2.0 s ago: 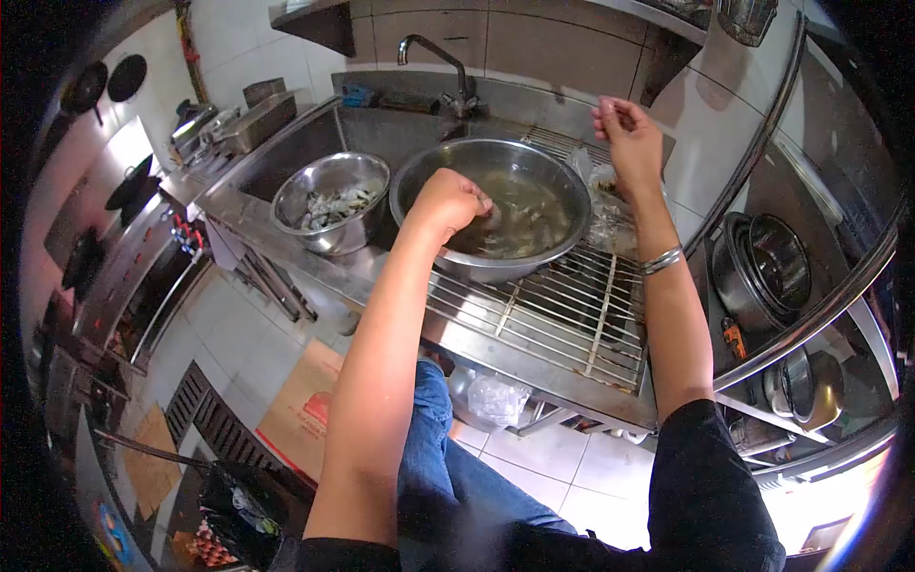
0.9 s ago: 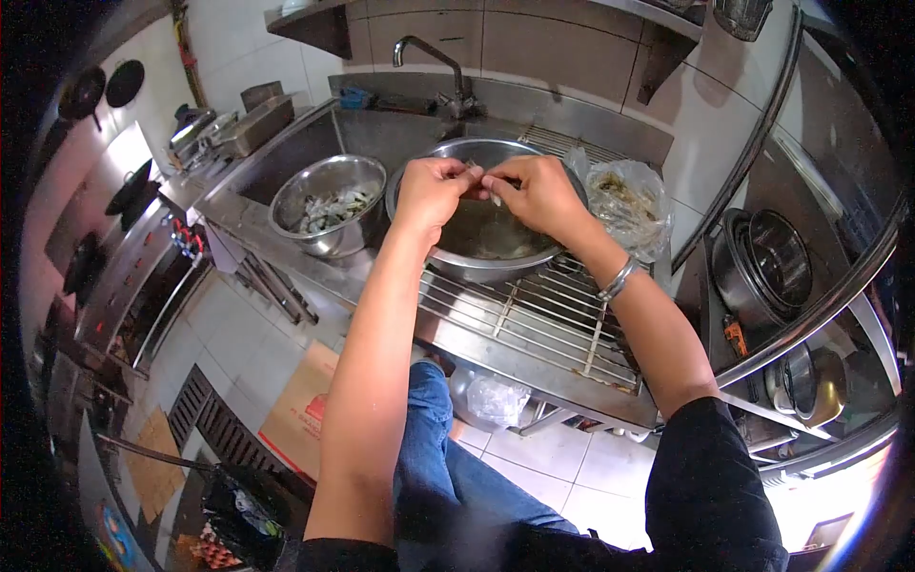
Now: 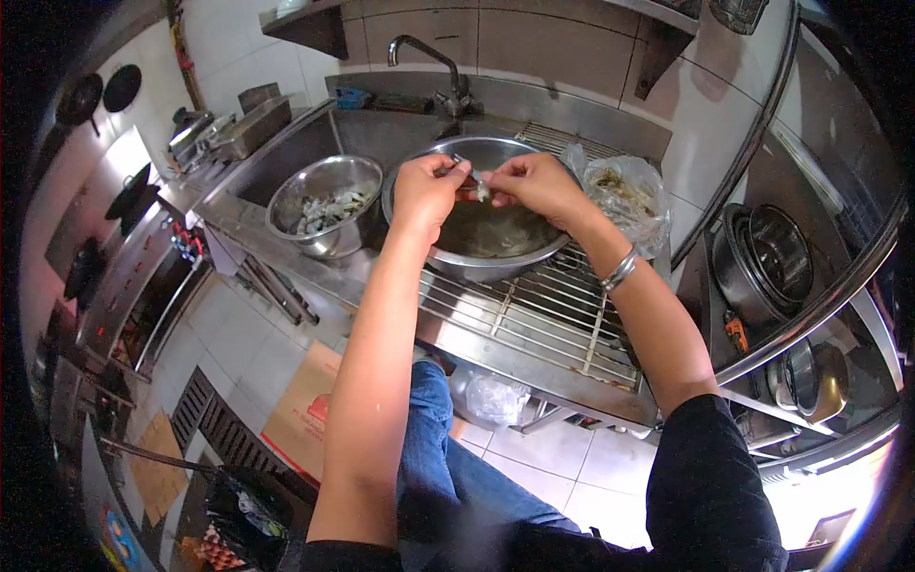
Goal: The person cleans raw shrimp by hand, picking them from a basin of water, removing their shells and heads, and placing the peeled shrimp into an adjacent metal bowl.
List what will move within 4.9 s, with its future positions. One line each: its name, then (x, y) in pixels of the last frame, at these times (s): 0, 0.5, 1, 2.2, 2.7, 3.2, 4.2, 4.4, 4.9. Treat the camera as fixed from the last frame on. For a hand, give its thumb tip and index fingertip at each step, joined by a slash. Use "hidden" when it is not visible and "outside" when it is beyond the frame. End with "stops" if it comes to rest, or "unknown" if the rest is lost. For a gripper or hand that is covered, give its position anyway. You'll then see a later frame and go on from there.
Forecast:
raw grey shrimp: hidden hidden hidden hidden (486, 194) (490, 175) (486, 183) (481, 178) (468, 169)
left hand: (471, 159)/(473, 166) (475, 164)/(476, 172) (472, 164)/(475, 168) (466, 148)/(462, 170) (474, 157)/(475, 164) (495, 181)/(488, 182) (485, 189)/(490, 192) (482, 187)/(486, 184) (479, 165)/(476, 162)
right hand: (493, 181)/(494, 182) (503, 182)/(511, 182) (513, 160)/(504, 160) (561, 147)/(562, 131) (505, 205)/(497, 199) (501, 170)/(499, 165) (510, 161)/(520, 146) (492, 180)/(497, 172) (491, 179)/(493, 170)

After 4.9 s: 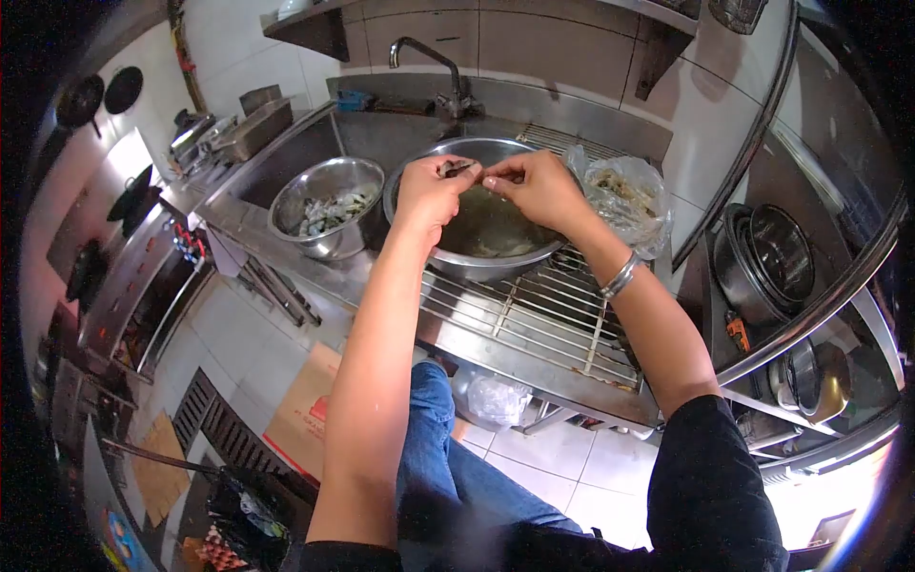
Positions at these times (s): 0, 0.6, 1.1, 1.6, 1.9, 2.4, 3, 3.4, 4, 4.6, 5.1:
raw grey shrimp: (469, 170) (472, 177) (477, 179) (477, 174) (476, 184) (487, 193) (445, 180) hidden hidden hidden hidden
raw grey shrimp: hidden hidden hidden hidden hidden hidden hidden hidden (492, 187) (489, 165) (481, 159)
left hand: (480, 166)/(477, 164) (477, 168)/(474, 179) (478, 172)/(476, 176) (481, 164)/(479, 168) (483, 173)/(483, 177) (489, 197)/(488, 200) (442, 152)/(450, 155) (453, 142)/(449, 164) (469, 153)/(473, 165) (490, 173)/(486, 177) (482, 164)/(480, 168)
right hand: (492, 180)/(495, 172) (500, 174)/(497, 168) (492, 181)/(494, 174) (498, 189)/(495, 192) (503, 167)/(495, 169) (506, 190)/(514, 180) (548, 160)/(541, 139) (505, 246)/(488, 217) (498, 183)/(492, 177) (504, 162)/(498, 151) (499, 157)/(496, 148)

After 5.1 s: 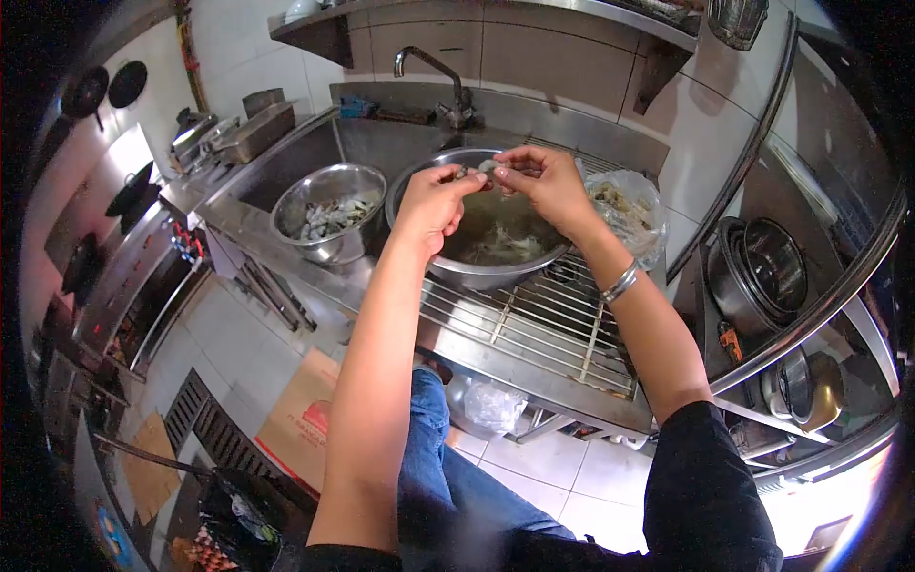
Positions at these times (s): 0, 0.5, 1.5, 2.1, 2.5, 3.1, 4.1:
raw grey shrimp: (483, 170) (489, 176) (485, 204) hidden hidden hidden hidden
left hand: (484, 175)/(482, 179) (480, 172)/(483, 183) (490, 205)/(485, 202) (487, 235)/(486, 230) (483, 196)/(483, 189) (483, 198)/(483, 189) (484, 175)/(479, 173)
right hand: (501, 169)/(498, 160) (513, 164)/(511, 158) (499, 205)/(501, 207) (581, 148)/(584, 142) (525, 173)/(522, 161) (496, 197)/(497, 189) (500, 183)/(506, 182)

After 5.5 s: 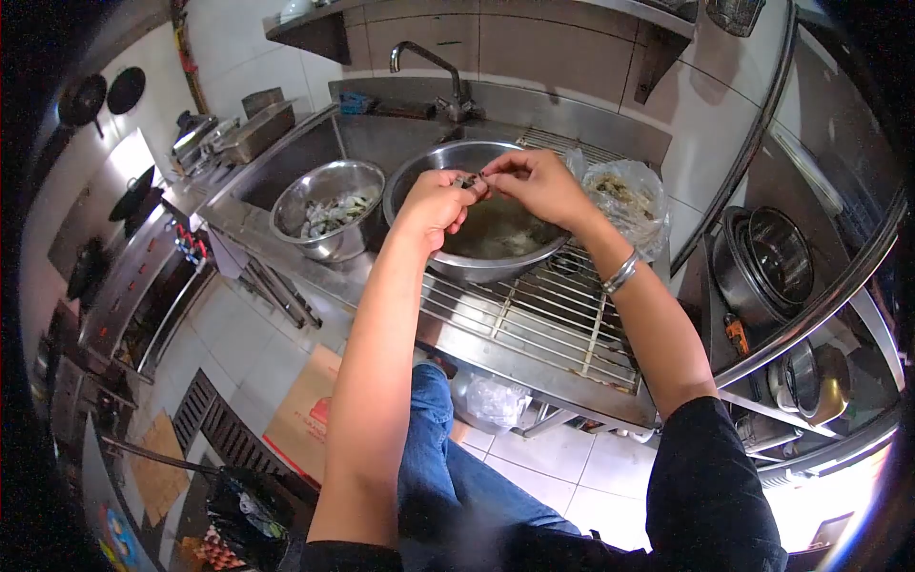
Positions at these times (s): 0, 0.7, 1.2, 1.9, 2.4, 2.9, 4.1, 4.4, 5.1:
raw grey shrimp: (473, 180) (478, 184) (464, 199) hidden hidden hidden hidden hidden hidden
raw grey shrimp: hidden hidden hidden hidden (513, 217) (486, 183) (468, 179) (466, 176) (475, 182)
left hand: (487, 182)/(488, 188) (487, 185)/(486, 193) (478, 171)/(479, 180) (481, 161)/(467, 185) (477, 157)/(464, 185) (482, 175)/(481, 179) (480, 172)/(475, 173) (481, 177)/(477, 177) (484, 179)/(483, 184)
right hand: (495, 177)/(491, 173) (499, 186)/(504, 178) (559, 145)/(564, 144) (517, 248)/(504, 222) (519, 238)/(506, 217) (494, 189)/(488, 160) (491, 189)/(494, 186) (500, 167)/(498, 169) (492, 190)/(493, 189)

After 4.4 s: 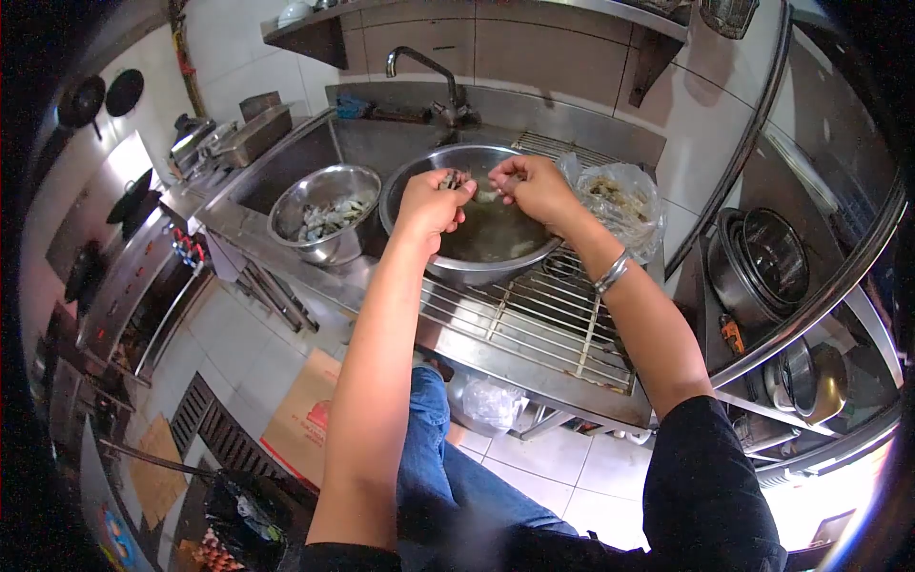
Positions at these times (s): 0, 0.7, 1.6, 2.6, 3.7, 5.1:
raw grey shrimp: (460, 180) (469, 186) (461, 188) (465, 187) (481, 197) hidden
left hand: (476, 181)/(472, 181) (478, 183)/(477, 188) (466, 168)/(468, 172) (462, 166)/(466, 171) (483, 207)/(486, 206) (471, 168)/(474, 174)
right hand: (494, 171)/(492, 173) (486, 194)/(488, 193) (489, 183)/(488, 191) (493, 195)/(499, 198) (494, 197)/(501, 189) (497, 201)/(489, 194)

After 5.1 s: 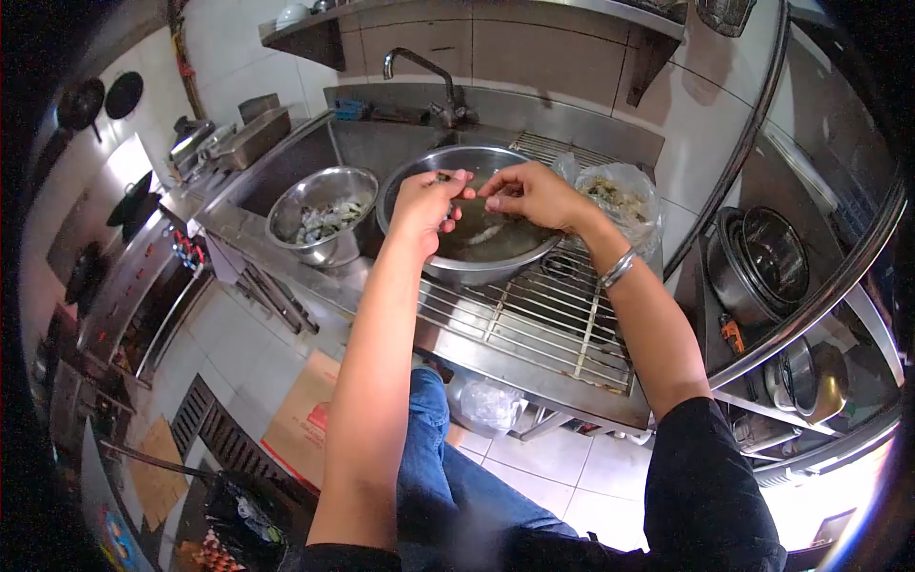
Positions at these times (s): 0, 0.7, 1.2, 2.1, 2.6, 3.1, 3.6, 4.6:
raw grey shrimp: (485, 199) (473, 185) (469, 184) (474, 190) (470, 198) (472, 196) (464, 202) (457, 210)
left hand: (467, 169)/(471, 175) (482, 187)/(476, 185) (481, 185)/(474, 186) (477, 173)/(475, 181) (472, 174)/(470, 183) (475, 177)/(475, 186) (475, 181)/(476, 186) (469, 182)/(475, 187)
right hand: (493, 202)/(486, 195) (491, 181)/(487, 173) (484, 193)/(485, 187) (487, 203)/(491, 213) (484, 194)/(484, 193) (492, 194)/(498, 196) (498, 172)/(490, 172) (588, 153)/(594, 151)

